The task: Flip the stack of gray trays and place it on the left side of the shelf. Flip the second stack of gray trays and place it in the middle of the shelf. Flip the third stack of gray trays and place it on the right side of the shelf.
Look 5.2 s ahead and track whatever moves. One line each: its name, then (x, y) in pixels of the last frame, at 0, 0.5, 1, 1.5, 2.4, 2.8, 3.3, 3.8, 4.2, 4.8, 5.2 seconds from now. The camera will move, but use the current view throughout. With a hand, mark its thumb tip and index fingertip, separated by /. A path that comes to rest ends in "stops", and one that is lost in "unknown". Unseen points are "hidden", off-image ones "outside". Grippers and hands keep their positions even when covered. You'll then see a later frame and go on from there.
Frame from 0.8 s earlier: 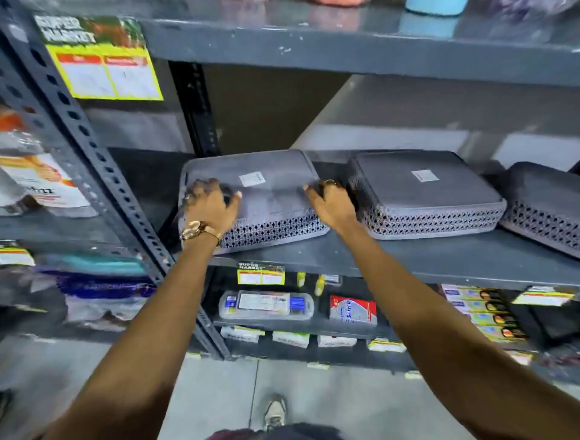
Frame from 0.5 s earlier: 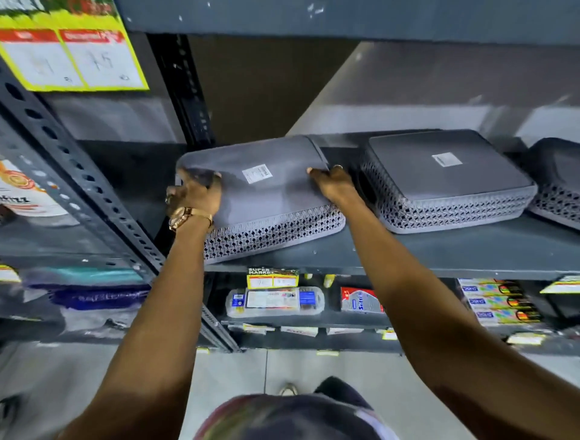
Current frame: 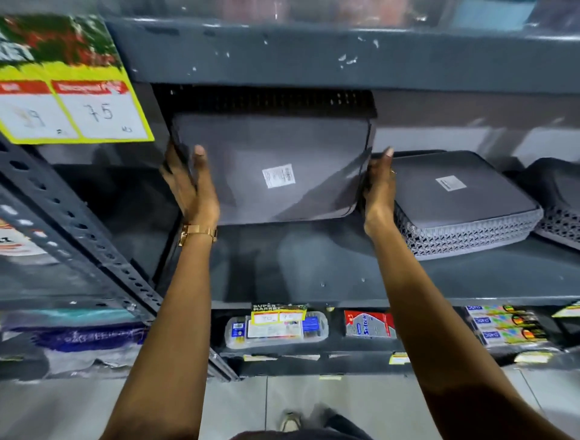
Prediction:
stack of gray plastic trays: (272, 160) (286, 222) (275, 229) (240, 228) stops
stack of gray plastic trays: (458, 202) (458, 202) (458, 202) (463, 204) (496, 177) (478, 227) stops
stack of gray plastic trays: (553, 200) (553, 200) (553, 200) (553, 200) (553, 200) (553, 200) (553, 200) (534, 219) (520, 216) outside (574, 220)
left hand: (196, 147)/(173, 144) (212, 197)/(194, 203) (217, 224)/(163, 200) (431, 195)/(395, 164) (436, 179)/(402, 182) (413, 228)/(424, 235) (422, 251)/(414, 223) outside outside/(550, 192) outside (578, 209)/outside
right hand: (386, 140)/(362, 157) (353, 195)/(351, 196) (348, 212)/(352, 201) (467, 191)/(471, 181) outside/(570, 180) (560, 224)/(544, 226) (563, 219)/(554, 210) outside outside outside outside

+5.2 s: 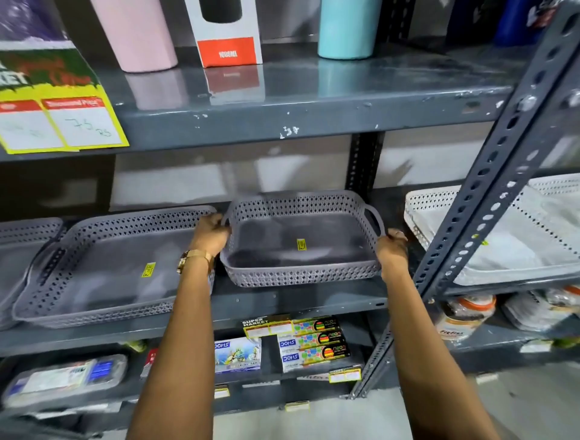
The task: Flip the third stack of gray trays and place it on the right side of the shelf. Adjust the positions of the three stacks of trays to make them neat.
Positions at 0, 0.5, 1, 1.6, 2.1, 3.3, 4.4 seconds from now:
stack of gray plastic trays: (20, 259) (20, 259) (20, 259) outside outside outside outside
stack of gray plastic trays: (122, 266) (122, 266) (121, 269) (127, 263) (129, 246) (119, 276) (121, 274)
stack of gray plastic trays: (302, 239) (299, 244) (277, 251) (276, 248) (271, 232) (278, 264) (280, 260)
left hand: (228, 234)/(237, 230) (209, 243)/(211, 233) (65, 291)/(39, 260) (30, 287)/(24, 271) (42, 266)/(32, 257) (23, 297)/(7, 295) (23, 296)/(10, 292)
right hand: (384, 241)/(381, 234) (345, 239)/(369, 221) (183, 251)/(226, 264) (206, 262)/(220, 260) (202, 249)/(217, 249) (203, 277)/(222, 283) (200, 272)/(220, 276)

